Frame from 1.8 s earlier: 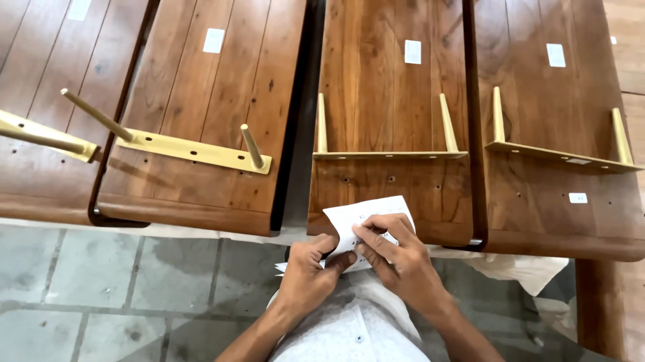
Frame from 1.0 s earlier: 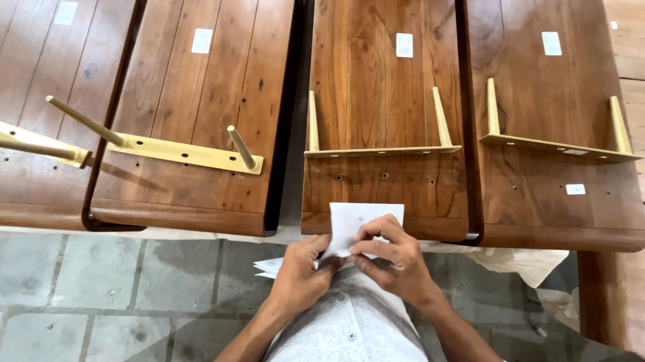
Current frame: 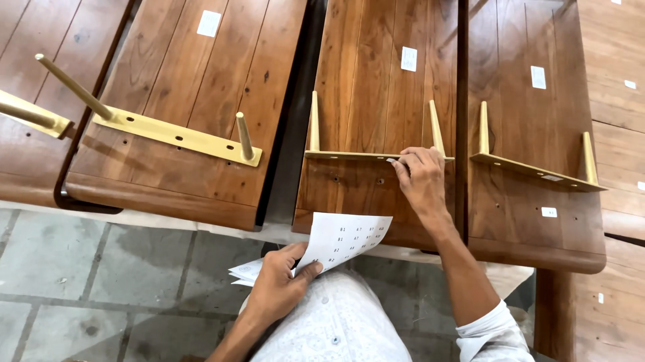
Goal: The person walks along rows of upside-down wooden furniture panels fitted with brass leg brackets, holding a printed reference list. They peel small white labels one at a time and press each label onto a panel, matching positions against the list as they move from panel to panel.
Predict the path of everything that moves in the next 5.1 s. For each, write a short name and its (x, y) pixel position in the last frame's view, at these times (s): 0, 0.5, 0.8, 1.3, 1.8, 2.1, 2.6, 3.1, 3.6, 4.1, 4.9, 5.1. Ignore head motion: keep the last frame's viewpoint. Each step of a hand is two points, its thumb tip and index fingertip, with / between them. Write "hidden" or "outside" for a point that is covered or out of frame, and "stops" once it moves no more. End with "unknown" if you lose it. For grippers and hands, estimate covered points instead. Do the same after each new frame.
printed label sheets: (343, 239) (343, 245) (342, 246) (338, 246) (334, 228) (346, 221) (343, 227) (297, 231) (299, 233) (307, 230) (188, 245) (130, 257)
small white label: hidden hidden hidden hidden hidden hidden (379, 239) (384, 202) stops
left hand: (319, 266)/(322, 248) (319, 270)/(323, 252) (316, 273)/(320, 253) (314, 273)/(317, 253) (319, 259)/(319, 248) (324, 263)/(325, 234) (314, 260)/(306, 231) (267, 266)/(264, 249) (266, 270)/(240, 230) (275, 269)/(239, 228) (179, 309)/(172, 275) (114, 320)/(111, 280)
right hand: (395, 164)/(401, 163) (392, 161)/(404, 162) (388, 161)/(402, 159) (383, 157)/(401, 160) (345, 241)/(339, 229) (329, 252)/(327, 229) (363, 237)/(366, 229) (387, 200)/(389, 198) (385, 206)/(411, 202) (384, 201)/(402, 207) (190, 293)/(178, 278) (128, 304)/(114, 289)

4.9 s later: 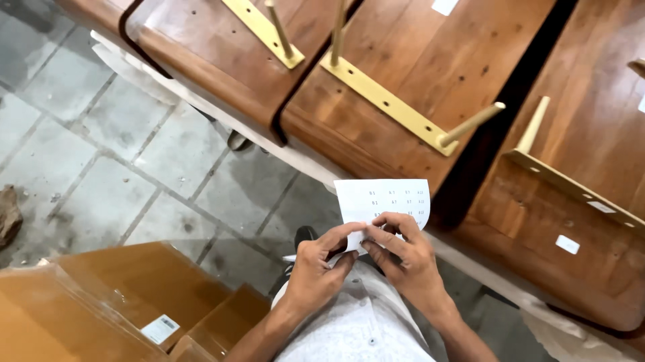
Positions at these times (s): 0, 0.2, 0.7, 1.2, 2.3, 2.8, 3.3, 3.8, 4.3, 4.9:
printed label sheets: (383, 204) (334, 193) (284, 157) (269, 146) (229, 144) (229, 145) (250, 130) (255, 132) (252, 126) (271, 116)
brass leg bracket: (388, 104) (388, 104) (388, 104) (387, 116) (397, 90) (397, 90) (397, 90) (397, 90) (401, 96) (383, 74)
left hand: (353, 255)/(362, 225) (303, 239)/(311, 205) (258, 202)/(261, 175) (228, 166)/(232, 139) (184, 154)/(191, 129) (179, 149)/(188, 126) (203, 139)/(218, 114) (212, 137)/(228, 115) (207, 137)/(219, 116) (227, 130)/(239, 107)
right hand: (365, 246)/(367, 229) (316, 231)/(316, 214) (267, 195)/(263, 179) (459, 131)/(484, 136) (315, 123)/(347, 104) (366, 141)/(399, 132) (315, 236)/(323, 231) (389, 116)/(430, 91) (422, 100)/(421, 92) (349, 98)/(355, 91)

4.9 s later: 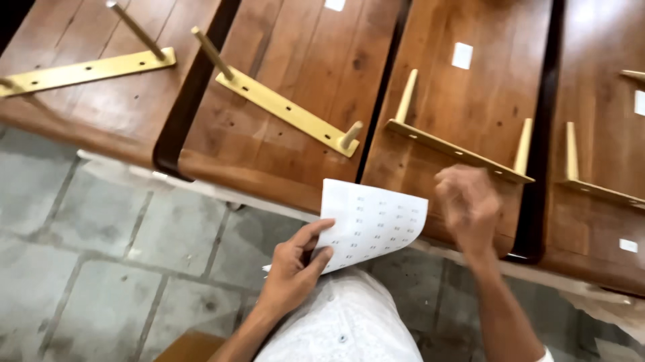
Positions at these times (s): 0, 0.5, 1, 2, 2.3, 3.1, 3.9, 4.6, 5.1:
printed label sheets: (369, 221) (372, 212) (383, 215) (383, 215) (374, 224) (378, 228) (377, 230) (377, 217) (377, 213)
small white label: hidden hidden hidden (348, 246) (450, 186) (467, 157) (470, 158) stops
left hand: (330, 250)/(330, 220) (339, 262)/(351, 224) (342, 259)/(356, 223) (340, 259)/(346, 217) (336, 259)/(337, 217) (340, 263)/(341, 222) (338, 267)/(340, 226) (348, 260)/(354, 227) (346, 262)/(359, 228)
right hand: (437, 182)/(440, 174) (354, 250)/(356, 235) (359, 251)/(361, 237) (353, 250)/(355, 241) (453, 189)/(458, 193) (469, 160)/(474, 160) (462, 155)/(476, 156) (374, 250)/(376, 233) (359, 262)/(360, 242)

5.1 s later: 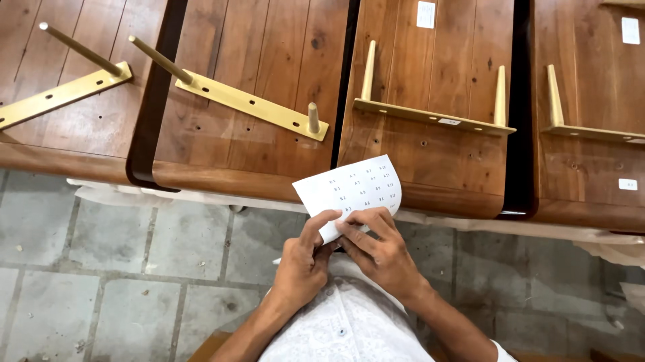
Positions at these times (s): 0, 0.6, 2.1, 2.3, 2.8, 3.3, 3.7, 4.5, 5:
printed label sheets: (351, 193) (349, 202) (331, 206) (322, 204) (257, 233) (183, 239) (167, 228) (164, 175) (130, 156)
brass leg bracket: (251, 105) (251, 105) (251, 105) (251, 105) (250, 103) (277, 95) (263, 92) (238, 85) (238, 85)
small white label: hidden (404, 209) (427, 163) stops
left hand: (329, 247)/(334, 211) (323, 246)/(320, 209) (307, 253)/(301, 223) (301, 253)/(305, 231) (242, 285)/(236, 260) (162, 292)/(160, 266) (135, 278)/(139, 252) (145, 223)/(140, 190) (116, 216)/(114, 183)
right hand: (340, 245)/(336, 225) (395, 214)/(396, 205) (420, 165)/(446, 168) (445, 171)/(455, 177) (310, 119)/(323, 100) (336, 63)/(350, 60) (290, 85)/(311, 59) (206, 155)/(201, 147) (127, 212)/(112, 186)

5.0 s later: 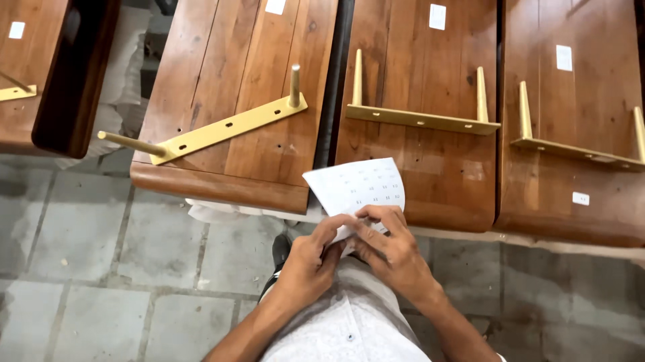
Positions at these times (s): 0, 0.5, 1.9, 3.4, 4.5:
printed label sheets: (358, 191) (348, 210) (350, 199) (316, 198) (355, 187)
left hand: (340, 248)/(351, 218) (311, 259)/(330, 225) (319, 245)/(310, 197) (285, 236)/(284, 206) (324, 243)/(335, 201)
right hand: (350, 245)/(347, 220) (326, 251)/(327, 236) (439, 125)/(443, 124) (427, 209)/(422, 202) (338, 234)/(340, 217)

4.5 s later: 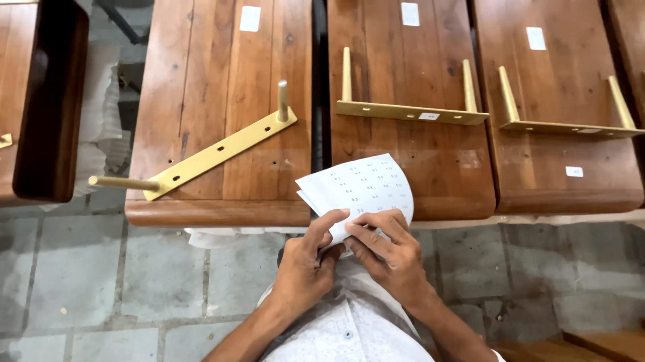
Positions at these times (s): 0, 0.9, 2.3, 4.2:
printed label sheets: (358, 193) (292, 208) (290, 223) (275, 254)
small white label: hidden (430, 153) (414, 176) (410, 177)
left hand: (335, 253)/(341, 210) (275, 254)/(236, 215) (272, 280)/(236, 240) (241, 312)/(248, 297)
right hand: (348, 242)/(348, 225) (434, 154)/(431, 152) (409, 172)/(419, 171) unknown

